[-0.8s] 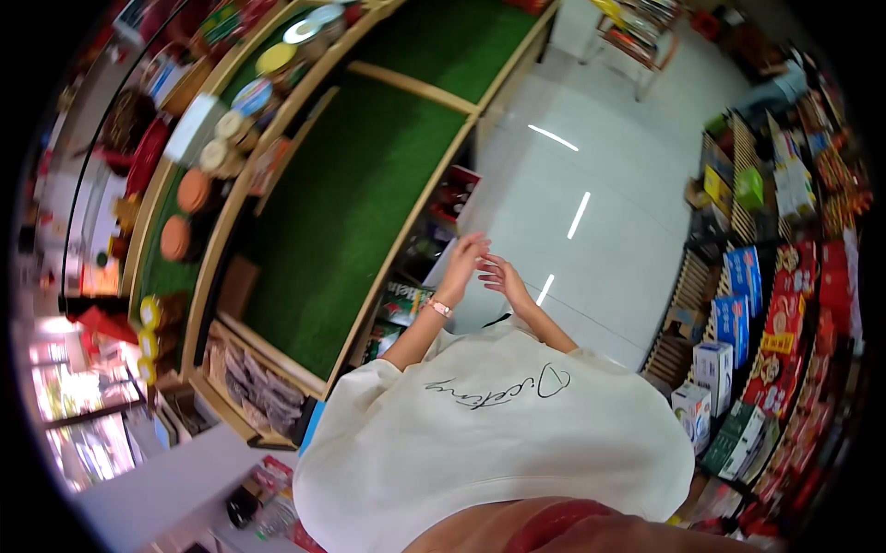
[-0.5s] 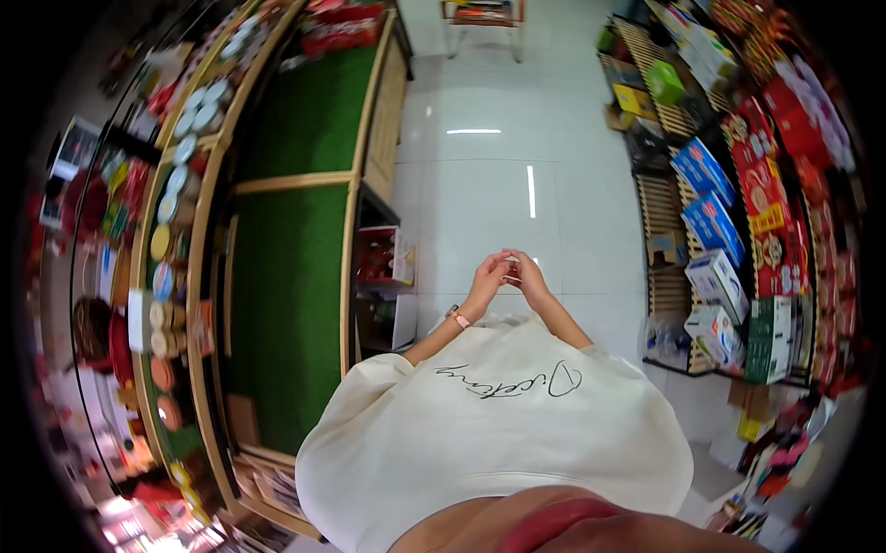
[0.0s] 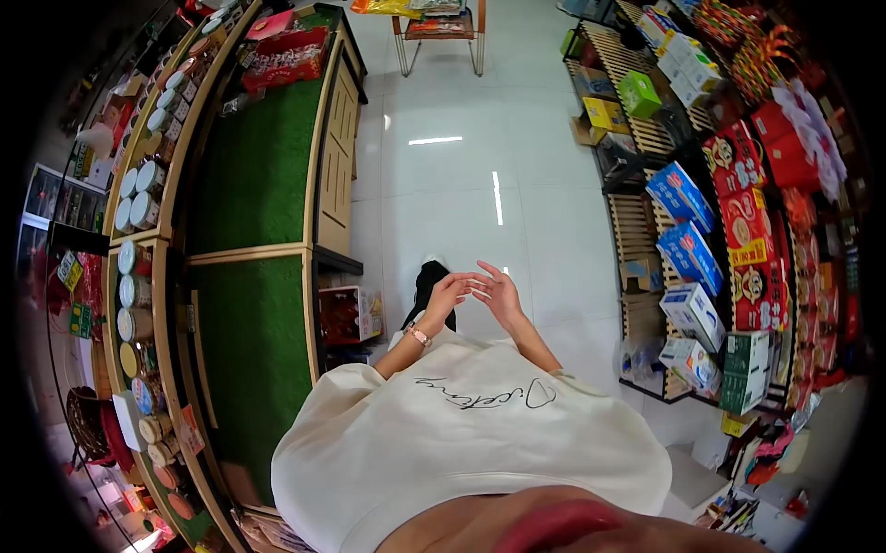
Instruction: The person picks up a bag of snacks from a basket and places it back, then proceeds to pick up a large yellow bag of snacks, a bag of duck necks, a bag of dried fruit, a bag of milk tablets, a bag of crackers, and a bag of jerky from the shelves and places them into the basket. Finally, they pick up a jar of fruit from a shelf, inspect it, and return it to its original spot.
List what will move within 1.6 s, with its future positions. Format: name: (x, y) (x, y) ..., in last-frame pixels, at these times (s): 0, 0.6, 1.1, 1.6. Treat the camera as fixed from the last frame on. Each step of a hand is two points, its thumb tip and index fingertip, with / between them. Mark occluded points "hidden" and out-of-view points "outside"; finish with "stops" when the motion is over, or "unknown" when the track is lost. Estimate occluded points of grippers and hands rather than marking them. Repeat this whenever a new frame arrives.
left hand: (462, 280)/(470, 278) (418, 84)/(426, 87) (437, 5)/(442, 10) outside
right hand: (496, 276)/(480, 263) (472, 99)/(460, 100) (496, 22)/(486, 25) outside

